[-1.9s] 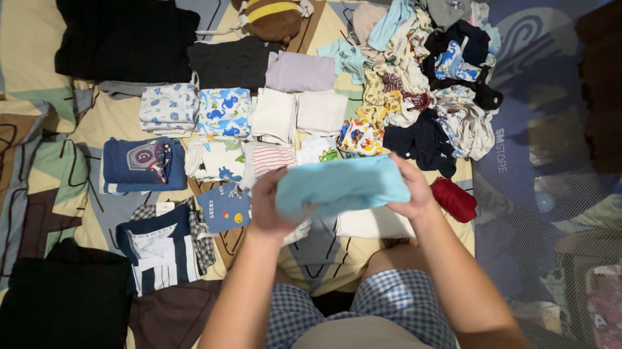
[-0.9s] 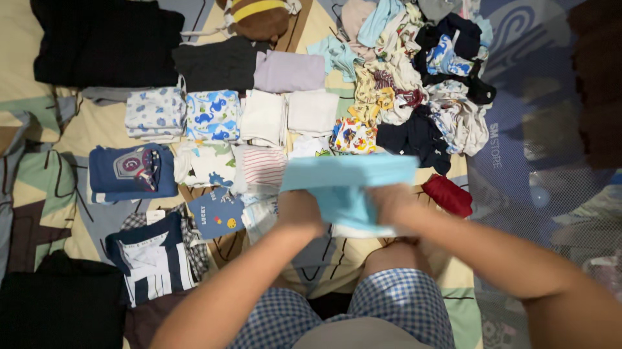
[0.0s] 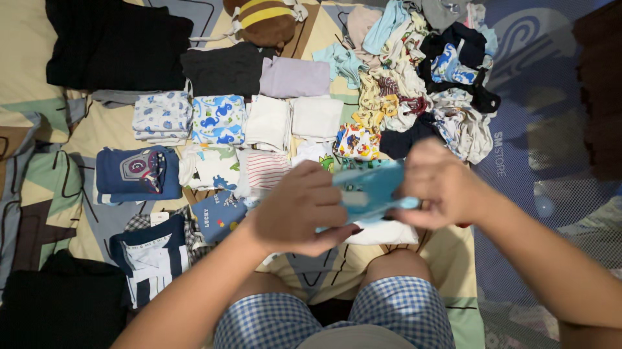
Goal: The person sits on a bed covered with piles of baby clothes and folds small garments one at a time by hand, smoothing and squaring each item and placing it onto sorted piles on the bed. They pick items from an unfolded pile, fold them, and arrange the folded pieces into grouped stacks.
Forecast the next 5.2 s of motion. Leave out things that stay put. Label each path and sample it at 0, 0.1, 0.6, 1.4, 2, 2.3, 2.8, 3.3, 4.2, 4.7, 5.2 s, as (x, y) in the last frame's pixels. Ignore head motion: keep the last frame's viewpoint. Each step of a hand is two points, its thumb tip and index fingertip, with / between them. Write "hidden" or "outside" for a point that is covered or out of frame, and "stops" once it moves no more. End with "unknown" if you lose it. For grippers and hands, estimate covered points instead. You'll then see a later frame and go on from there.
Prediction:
light blue baby shorts: (369, 192) (365, 197) (338, 157) (350, 174) (355, 171) (367, 174) (364, 225) (383, 237) (357, 231) (358, 230) (354, 235)
left hand: (346, 234)/(329, 228) (340, 224)/(321, 221) (317, 180)/(320, 174) (355, 196)/(343, 166) (339, 159)/(337, 152) (347, 204)/(349, 194) (359, 249)/(353, 229) (370, 235)/(364, 225) (350, 250)/(344, 245) (353, 242)/(337, 239) (344, 237)/(341, 230)
right hand: (396, 212)/(398, 197) (398, 196)/(398, 174) (391, 165)/(401, 153) (375, 199)/(360, 177) (380, 160)/(375, 152) (392, 211)/(389, 198) (380, 233)/(378, 223) (407, 228)/(403, 217) (374, 239)/(372, 227) (363, 223)/(378, 207) (358, 230)/(356, 221)

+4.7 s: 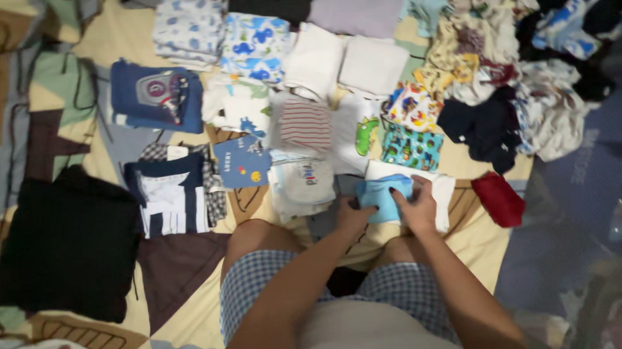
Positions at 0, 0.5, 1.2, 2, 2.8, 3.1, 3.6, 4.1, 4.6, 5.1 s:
light blue baby shorts: (385, 198) (378, 206) (242, 198) (254, 198) stops
pale mint baby garment: (426, 15) (426, 15) (426, 15) (426, 15) (426, 15) outside (461, 134) (421, 162) (409, 183) (386, 192)
left hand: (375, 208)/(357, 200) (370, 203)/(367, 194) (249, 193)/(243, 187) (238, 165)/(233, 163) (257, 174)/(240, 171) (262, 205)/(264, 194) (417, 125)/(434, 115) (408, 151)/(415, 154) (390, 190)/(376, 186) (366, 185)/(364, 176)
right hand: (393, 193)/(414, 180) (389, 201)/(387, 190) (277, 206)/(271, 180) (358, 166)/(350, 153) (423, 33)/(439, 14) outside (555, 142)/(527, 144) (460, 166)/(452, 150) (434, 198)/(437, 170) (414, 191)/(416, 188)

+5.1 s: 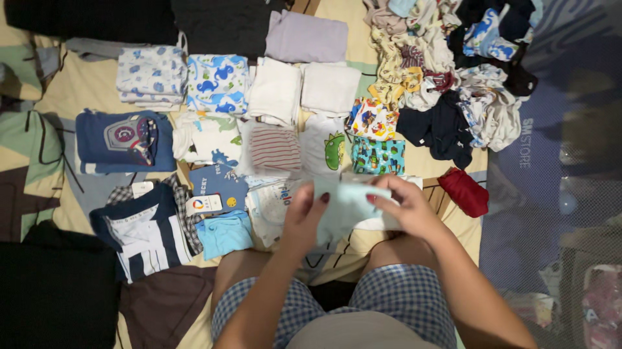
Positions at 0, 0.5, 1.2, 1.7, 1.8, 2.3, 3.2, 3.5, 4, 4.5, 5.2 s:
pale mint baby garment: (346, 206) (327, 174) (314, 166) (289, 163) (290, 174) (304, 178) (287, 125) (271, 97) (278, 70) (288, 73) (288, 73)
yellow printed baby shorts: (396, 83) (396, 83) (396, 83) (396, 83) (396, 83) (396, 83) (396, 83) (396, 83) (396, 83) (399, 88) (418, 89)
left hand: (328, 202)/(325, 194) (316, 188)/(310, 182) (296, 176)/(294, 171) (286, 174)/(273, 181) (286, 180)/(277, 184) (263, 175)/(311, 177) (260, 110)/(263, 93) (256, 89)/(244, 74) (286, 102)/(285, 81) (297, 133)/(295, 113) (403, 89)/(387, 81)
right hand: (371, 201)/(372, 198) (352, 160)/(344, 149) (345, 166)/(351, 115) (317, 192)/(307, 142) (302, 197)/(290, 155) (311, 147)/(308, 145) (306, 135)/(301, 123) (286, 110)/(288, 107) (296, 110)/(297, 106) (397, 95)/(397, 84) (441, 92)/(432, 57)

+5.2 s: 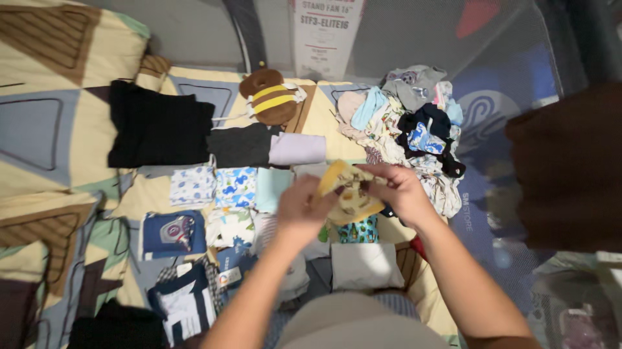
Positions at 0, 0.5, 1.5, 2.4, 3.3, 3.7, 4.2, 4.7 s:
yellow printed baby shorts: (350, 192) (332, 189) (345, 186) (340, 137) (335, 106) (385, 209) (358, 217) (313, 178)
left hand: (336, 194)/(327, 189) (297, 193)/(290, 190) (230, 161)/(309, 158) (231, 118)/(233, 117) (208, 97)/(213, 101) (180, 256)/(168, 226) (317, 143)/(325, 137) (289, 135)/(281, 130)
right hand: (369, 191)/(360, 171) (376, 145)/(373, 143) (408, 96)/(392, 104) (446, 95)/(444, 68) (455, 86)/(464, 63) (566, 139)/(578, 139) (344, 135)/(352, 111) (362, 176)/(362, 163)

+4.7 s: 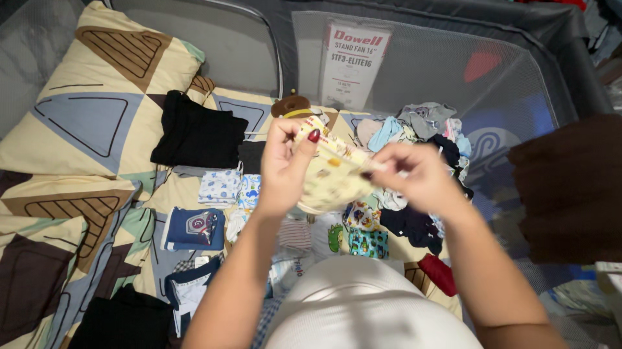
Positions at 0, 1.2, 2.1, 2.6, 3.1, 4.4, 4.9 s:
yellow printed baby shorts: (330, 173) (309, 220) (289, 199) (294, 189) (297, 194) (308, 189) (308, 189)
white baby shirt: (391, 199) (391, 199) (391, 199) (391, 199) (401, 196) (434, 112) (383, 109)
left hand: (313, 139)/(307, 136) (295, 234)/(292, 209) (264, 195)/(264, 184) (304, 207)/(303, 195) (318, 218)/(307, 193) (378, 167)/(378, 152) (329, 123)/(355, 117)
right hand: (369, 179)/(369, 169) (329, 235)/(322, 213) (294, 218)/(293, 218) (295, 219)/(292, 224) (379, 208)/(382, 200) (541, 114)/(504, 87) (486, 109)/(459, 85)

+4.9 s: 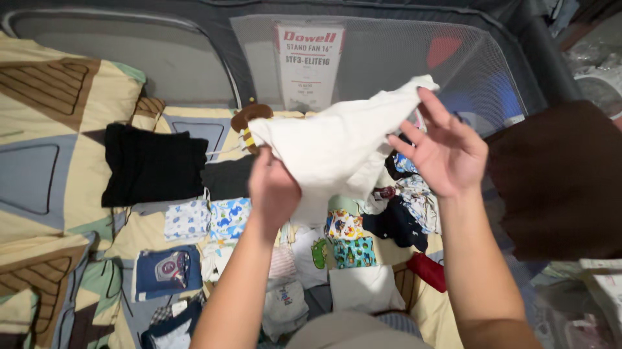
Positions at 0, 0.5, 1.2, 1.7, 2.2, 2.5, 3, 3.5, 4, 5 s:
white baby shirt: (335, 145) (312, 144) (283, 177) (359, 211) (323, 177) (308, 177) (331, 188) (307, 213) (300, 208) (311, 197)
left hand: (280, 155)/(310, 142) (264, 161)/(285, 141) (235, 180)/(258, 164) (309, 210)/(309, 177) (276, 174)/(270, 177) (257, 179)/(261, 165) (293, 228)/(302, 217) (310, 200)/(314, 193) (310, 199)/(300, 186) (291, 189)/(275, 195)
right hand: (453, 125)/(420, 96) (419, 123)/(406, 95) (334, 152)/(325, 106) (353, 196)/(292, 168) (363, 150)/(334, 127) (362, 133)/(359, 130) (367, 128)/(363, 125) (315, 173)/(314, 158) (321, 189)/(304, 159) (338, 165)/(327, 159)

